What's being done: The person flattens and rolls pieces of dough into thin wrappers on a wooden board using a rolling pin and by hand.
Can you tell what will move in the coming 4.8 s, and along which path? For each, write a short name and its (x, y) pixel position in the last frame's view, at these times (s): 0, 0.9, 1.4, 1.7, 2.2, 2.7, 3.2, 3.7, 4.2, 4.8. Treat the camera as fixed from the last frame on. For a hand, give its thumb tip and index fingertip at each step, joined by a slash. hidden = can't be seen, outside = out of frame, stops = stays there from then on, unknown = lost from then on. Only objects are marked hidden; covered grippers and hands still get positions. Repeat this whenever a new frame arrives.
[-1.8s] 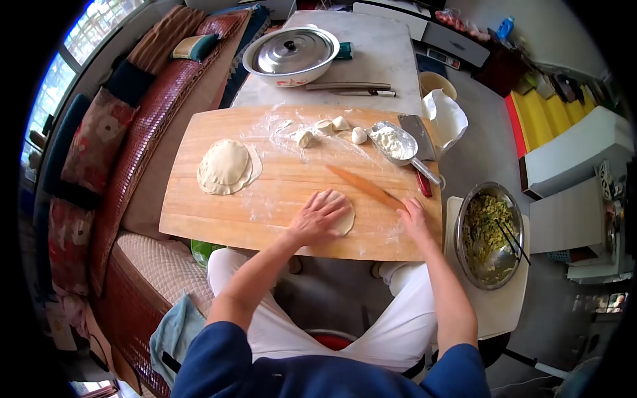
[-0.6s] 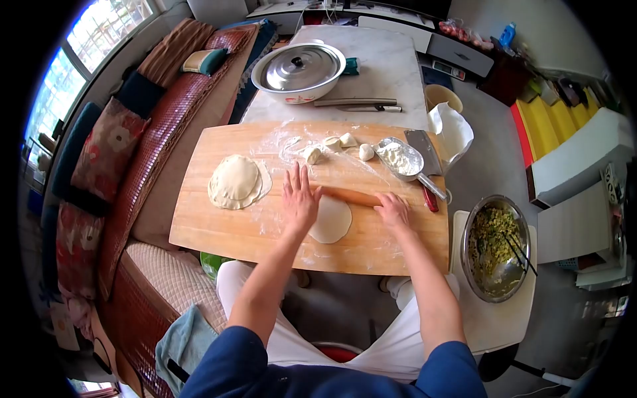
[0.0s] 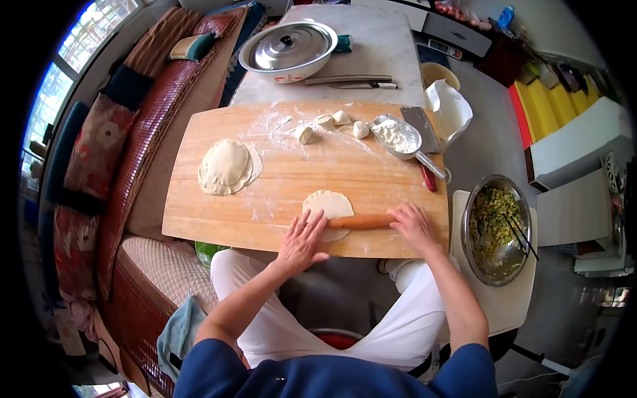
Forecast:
wooden rolling pin: (360, 221) (361, 175) (358, 223) (350, 185) (351, 198) (379, 179) (380, 176) (381, 176) (347, 223) (356, 220)
flat round dough wrapper: (327, 215) (329, 207) (323, 207) (323, 207) (324, 191) (327, 184) (328, 187) (333, 193) (330, 210) (330, 210)
left hand: (329, 252)/(324, 213) (330, 185)/(310, 164) (320, 253)/(321, 219) (324, 197)/(308, 168) (326, 202)/(310, 172) (318, 193)/(315, 179) (317, 202)/(321, 196) (350, 196)/(338, 170) (319, 243)/(310, 211) (323, 234)/(311, 206)
right hand: (392, 224)/(390, 212) (388, 198)/(392, 183) (392, 230)/(391, 217) (381, 187)/(380, 172) (379, 207)/(375, 188) (405, 207)/(410, 192) (404, 204)/(410, 191) (404, 204)/(410, 190) (378, 230)/(376, 216) (390, 230)/(392, 216)

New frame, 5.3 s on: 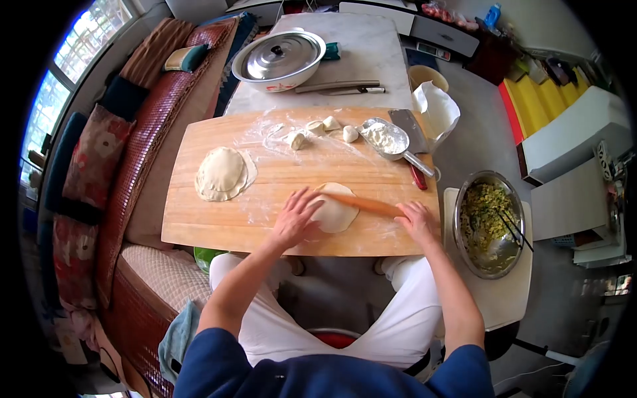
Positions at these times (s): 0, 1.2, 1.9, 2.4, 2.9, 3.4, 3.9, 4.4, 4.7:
wooden rolling pin: (362, 204) (347, 234) (348, 222) (335, 213) (335, 215) (340, 209) (363, 185) (328, 199) (341, 222)
flat round dough wrapper: (333, 208) (317, 202) (317, 202) (317, 202) (317, 202) (317, 202) (326, 205) (317, 208) (317, 208)
left hand: (319, 225)/(324, 200) (316, 263)/(310, 228) (306, 234)/(300, 207) (311, 230)/(303, 204) (315, 234)/(302, 203) (318, 230)/(309, 199) (336, 213)/(326, 186) (308, 224)/(294, 195) (320, 261)/(307, 226)
right hand: (396, 218)/(398, 205) (380, 239)/(374, 226) (384, 233)/(382, 219) (366, 211)/(362, 200) (366, 216)/(362, 203) (369, 208)/(365, 196) (391, 209)/(395, 195) (358, 195)/(354, 182) (370, 220)/(366, 208)

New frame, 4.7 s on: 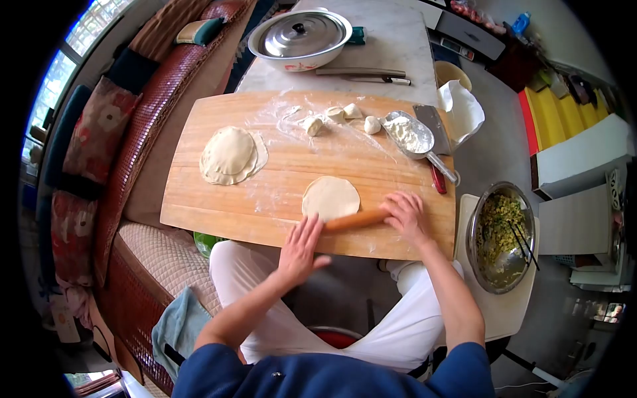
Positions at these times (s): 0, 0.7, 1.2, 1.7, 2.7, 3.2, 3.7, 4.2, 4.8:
wooden rolling pin: (355, 220) (351, 232) (392, 170) stops
flat round dough wrapper: (330, 201) (330, 201) (339, 210) (311, 192) (229, 155) stops
small dough piece: (313, 125) (313, 125) (313, 125) (313, 125) (313, 125) (289, 108) (280, 105) (321, 150) (323, 176)
left hand: (330, 259)/(319, 221) (312, 218)/(309, 197) (329, 192)/(325, 189) (289, 184)/(288, 182) (256, 136)/(248, 120) (298, 106)/(296, 104) (291, 110)/(289, 100) (328, 156)/(326, 154) (345, 173)/(339, 149)
right hand: (385, 220)/(383, 207) (397, 233)/(391, 222) (411, 208)/(419, 197) stops

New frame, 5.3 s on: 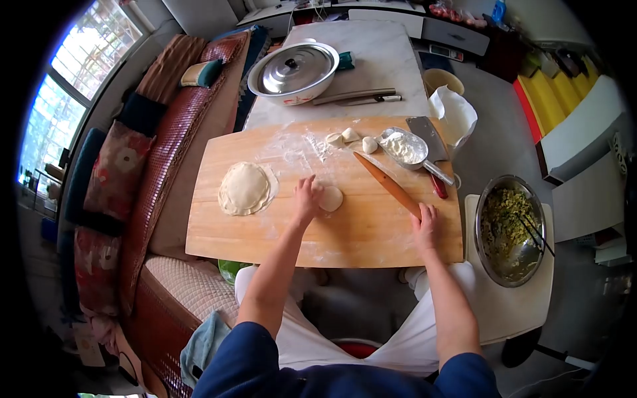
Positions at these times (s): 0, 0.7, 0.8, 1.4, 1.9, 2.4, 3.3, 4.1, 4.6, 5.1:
wooden rolling pin: (389, 185) (388, 186) (388, 185) (389, 185) (387, 186) (388, 186) (388, 186) (384, 194) (368, 212) (365, 214)
small dough piece: (329, 198) (313, 147) (312, 148) (345, 215) (342, 215) (304, 179) (351, 209) (359, 220) stops
left hand: (321, 188)/(313, 174) (318, 157)/(315, 150) (312, 148)/(306, 140) (352, 227)/(347, 202) (366, 214)/(359, 190) (317, 190)/(316, 174) (375, 204)/(367, 182) (350, 222)/(346, 202) (343, 210)/(335, 186) (340, 220)/(328, 193)
right hand: (413, 216)/(419, 204) (413, 216)/(420, 205) (412, 215)/(419, 205) (412, 214)/(419, 203) (411, 215)/(418, 204) (412, 216)/(418, 205) (412, 214)/(419, 203) (410, 221)/(415, 208) (394, 219)/(395, 203) (391, 218)/(390, 207)

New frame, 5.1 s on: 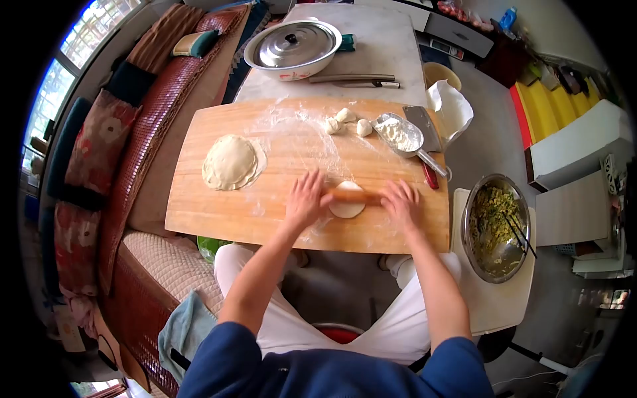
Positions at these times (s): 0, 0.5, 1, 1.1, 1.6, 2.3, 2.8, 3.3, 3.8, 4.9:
wooden rolling pin: (355, 197) (355, 206) (357, 211) (353, 220) (354, 216) (354, 188) (357, 189) (359, 193) (365, 199) (367, 214)
left hand: (330, 201)/(319, 173) (330, 222)/(324, 191) (331, 232)/(324, 201) (328, 237)/(320, 206) (329, 233)/(323, 202) (324, 190)/(312, 166) (327, 188)/(318, 165) (330, 191)/(319, 167) (337, 204)/(327, 177) (340, 221)/(331, 195)
right hand: (381, 203)/(381, 193) (383, 207)/(383, 196) (382, 214)/(382, 203) (380, 221)/(379, 209) (382, 218)/(381, 206) (381, 190)/(377, 179) (386, 193)/(382, 182) (385, 195)/(384, 184) (392, 199)/(389, 189) (397, 220)/(395, 207)

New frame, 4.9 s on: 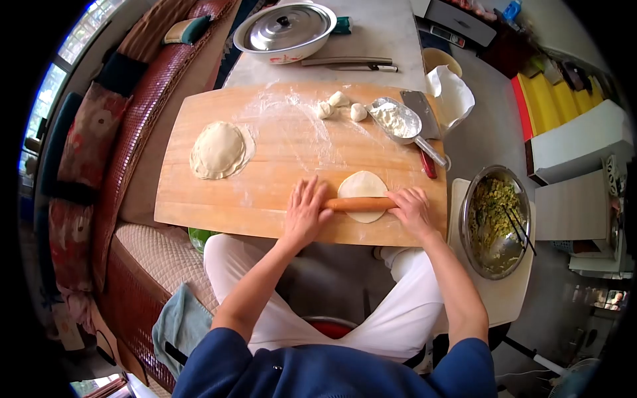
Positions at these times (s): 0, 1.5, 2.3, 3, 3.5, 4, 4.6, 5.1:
wooden rolling pin: (360, 204) (382, 149) (399, 147) (387, 149) (373, 156) (377, 157) stops
small dough piece: (362, 196) (321, 143) (264, 196) (265, 199) (277, 196) stops
light blue towel: (177, 323) (177, 323) (177, 323) (177, 323) (186, 312) (194, 302) (197, 318) (178, 358)
left hand: (331, 211)/(322, 184) (343, 151)/(331, 127) (290, 201)/(274, 178) (286, 199)/(277, 177) (289, 199)/(283, 176) (183, 262)/(173, 250) (182, 304)/(181, 290) (153, 352)/(150, 345)
right hand: (392, 211)/(389, 197) (405, 188)/(413, 178) (408, 176)/(419, 171) (400, 188)/(407, 182) (390, 188)/(401, 181) (393, 189)/(402, 188) stops

